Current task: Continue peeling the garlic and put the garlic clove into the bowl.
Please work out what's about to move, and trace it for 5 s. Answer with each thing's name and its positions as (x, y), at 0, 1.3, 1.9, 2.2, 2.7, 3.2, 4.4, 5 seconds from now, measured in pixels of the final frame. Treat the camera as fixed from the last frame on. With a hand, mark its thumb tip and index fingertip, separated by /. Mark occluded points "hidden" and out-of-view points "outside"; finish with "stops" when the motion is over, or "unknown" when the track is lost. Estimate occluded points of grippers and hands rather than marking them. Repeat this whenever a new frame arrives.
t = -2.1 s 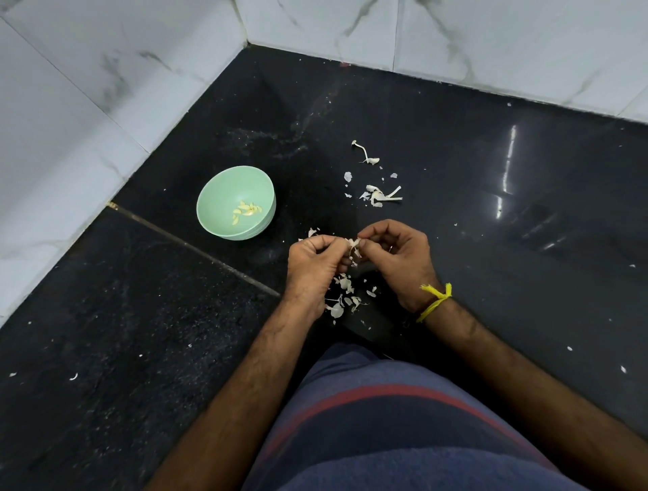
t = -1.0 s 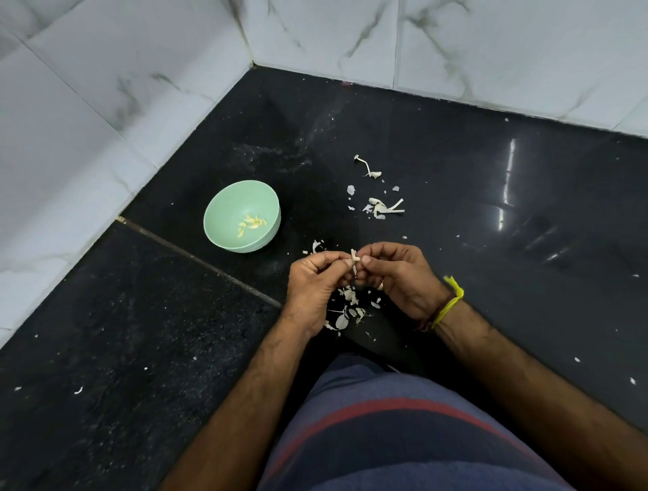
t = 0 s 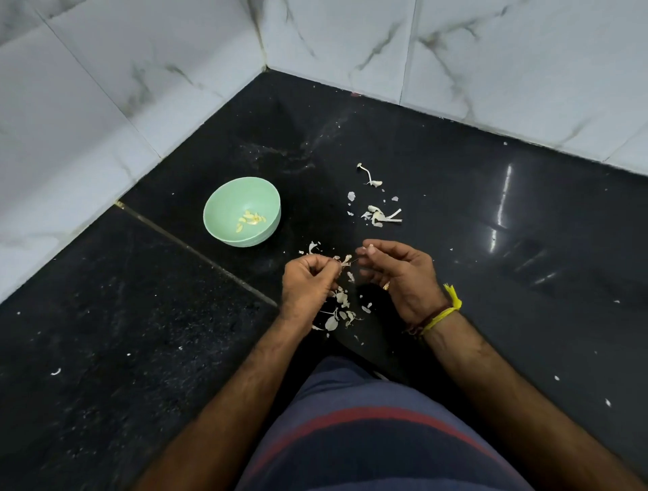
small pale garlic clove: (377, 183) (377, 183) (377, 183) (377, 181) (375, 196) (375, 249) (370, 274) (368, 275)
left hand: (335, 264)/(339, 271) (317, 255)/(317, 262) (352, 245)/(343, 242) (349, 244)/(342, 241) (346, 241)/(341, 239) (338, 257)/(341, 250) (338, 264)/(339, 258) (339, 264)/(339, 258)
right hand: (367, 251)/(364, 246) (330, 225)/(325, 221) (393, 207)/(390, 202) (379, 180)/(378, 179) (374, 199)/(375, 197) (371, 252)/(380, 253) (373, 272)/(368, 272) (373, 274)/(370, 272)

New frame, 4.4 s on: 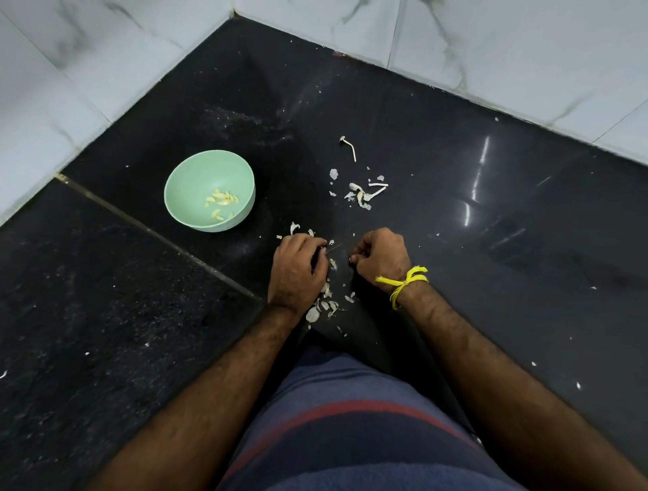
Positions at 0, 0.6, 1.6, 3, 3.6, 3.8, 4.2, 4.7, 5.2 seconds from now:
small pale garlic clove: (353, 262) (352, 262) (354, 254) (345, 241) (341, 246) (343, 246) (341, 242) (344, 241) (334, 243)
left hand: (319, 250)/(321, 244) (320, 250)/(320, 244) (348, 254)/(348, 250) (340, 244)/(340, 240) (334, 246)/(339, 243) (336, 247)/(341, 243) (334, 245)/(337, 240) (341, 242)/(342, 245) (332, 244)/(333, 253)
right hand: (356, 259)/(352, 260) (356, 262)/(354, 259) (356, 257)/(355, 255) (349, 240)/(345, 243) (345, 244)/(343, 244) (345, 245)/(343, 245) (344, 242)/(342, 242) (345, 241)/(344, 240) (337, 249)/(333, 239)

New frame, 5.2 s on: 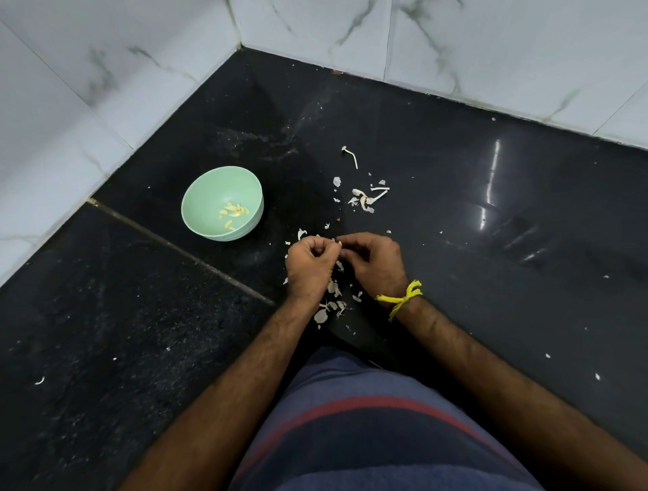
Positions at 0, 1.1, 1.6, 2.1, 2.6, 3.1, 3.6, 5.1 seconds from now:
small pale garlic clove: (338, 244) (348, 244) (347, 243) (347, 239) (353, 245) (352, 240) (352, 238) (344, 243)
left hand: (336, 246)/(338, 254) (338, 249)/(341, 246) (344, 249)/(340, 247) (344, 245)/(342, 248) (347, 251)/(349, 255) (343, 236)/(338, 246) (345, 242)/(346, 237) (339, 245)/(340, 245)
right hand: (342, 250)/(337, 240) (352, 247)/(346, 244) (350, 247)/(346, 245) (347, 244)/(347, 236) (351, 250)/(346, 245) (352, 242)/(358, 242) (353, 249)/(352, 240) (344, 250)/(343, 241)

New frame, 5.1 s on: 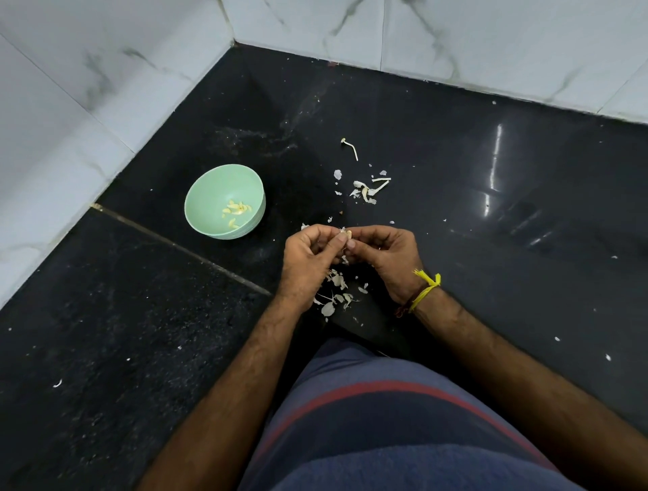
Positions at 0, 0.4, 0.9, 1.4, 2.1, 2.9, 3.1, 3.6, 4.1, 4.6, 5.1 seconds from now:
left hand: (343, 237)/(343, 238) (345, 239)/(342, 244) (342, 234)/(344, 233) (341, 236)/(344, 232) (341, 242)/(345, 239) (345, 236)/(345, 235) (347, 237)/(346, 234) (339, 231)/(342, 234) (342, 235)/(341, 236) (335, 226)/(335, 235) (347, 239)/(344, 238)
right hand: (348, 243)/(347, 233) (348, 246)/(347, 235) (349, 244)/(349, 236) (350, 244)/(349, 237) (353, 240)/(348, 236) (355, 237)/(352, 230) (354, 240)/(351, 234) (350, 237)/(348, 230) (349, 233)/(348, 232) (362, 224)/(354, 225) (358, 233)/(352, 234)

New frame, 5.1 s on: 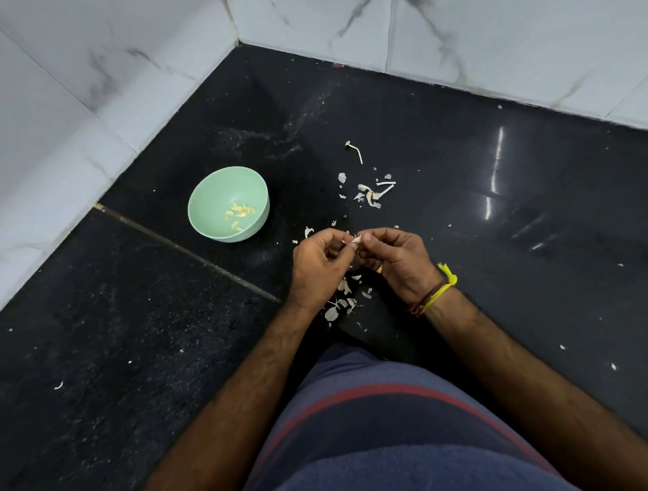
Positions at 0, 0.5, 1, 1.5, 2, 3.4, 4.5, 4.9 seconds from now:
small pale garlic clove: (356, 240) (353, 238) (349, 229) (346, 223) (348, 228) (356, 231) (349, 235) (348, 234)
left hand: (352, 244)/(349, 242) (350, 241)/(346, 243) (345, 233)/(341, 230) (340, 226)/(340, 226) (346, 229)/(351, 232) (357, 238)/(352, 229) (347, 242)/(351, 242) (346, 243)/(349, 247)
right hand: (364, 239)/(357, 239) (357, 240)/(353, 241) (354, 233)/(352, 232) (352, 232)/(349, 225) (358, 240)/(353, 237) (358, 236)/(356, 229) (363, 236)/(365, 227) (348, 236)/(349, 238)

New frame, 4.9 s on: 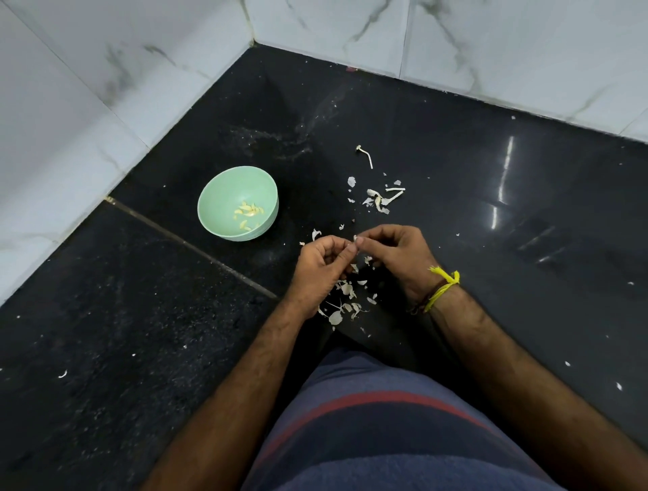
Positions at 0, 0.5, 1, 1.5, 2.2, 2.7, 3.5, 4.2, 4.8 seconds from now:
small pale garlic clove: (355, 239) (354, 222) (250, 193) hidden hidden hidden hidden hidden hidden
unpeeled garlic clove: (378, 202) (378, 202) (378, 202) (378, 202) (371, 202) (368, 202) (372, 250) (368, 254) (372, 249)
left hand: (354, 248)/(356, 252) (329, 243)/(323, 247) (318, 243)/(313, 247) (315, 235)/(316, 239) (352, 228)/(343, 235) (347, 226)/(341, 236) (354, 248)/(353, 247) (352, 250)/(350, 249) (356, 251)/(355, 241)
right hand: (355, 241)/(357, 243) (356, 222)/(356, 220) (250, 192)/(252, 188) (302, 201)/(299, 200) (368, 196)/(380, 201) (366, 206)/(370, 204) (373, 249)/(371, 246) (370, 251)/(376, 249) (376, 246)/(373, 246)

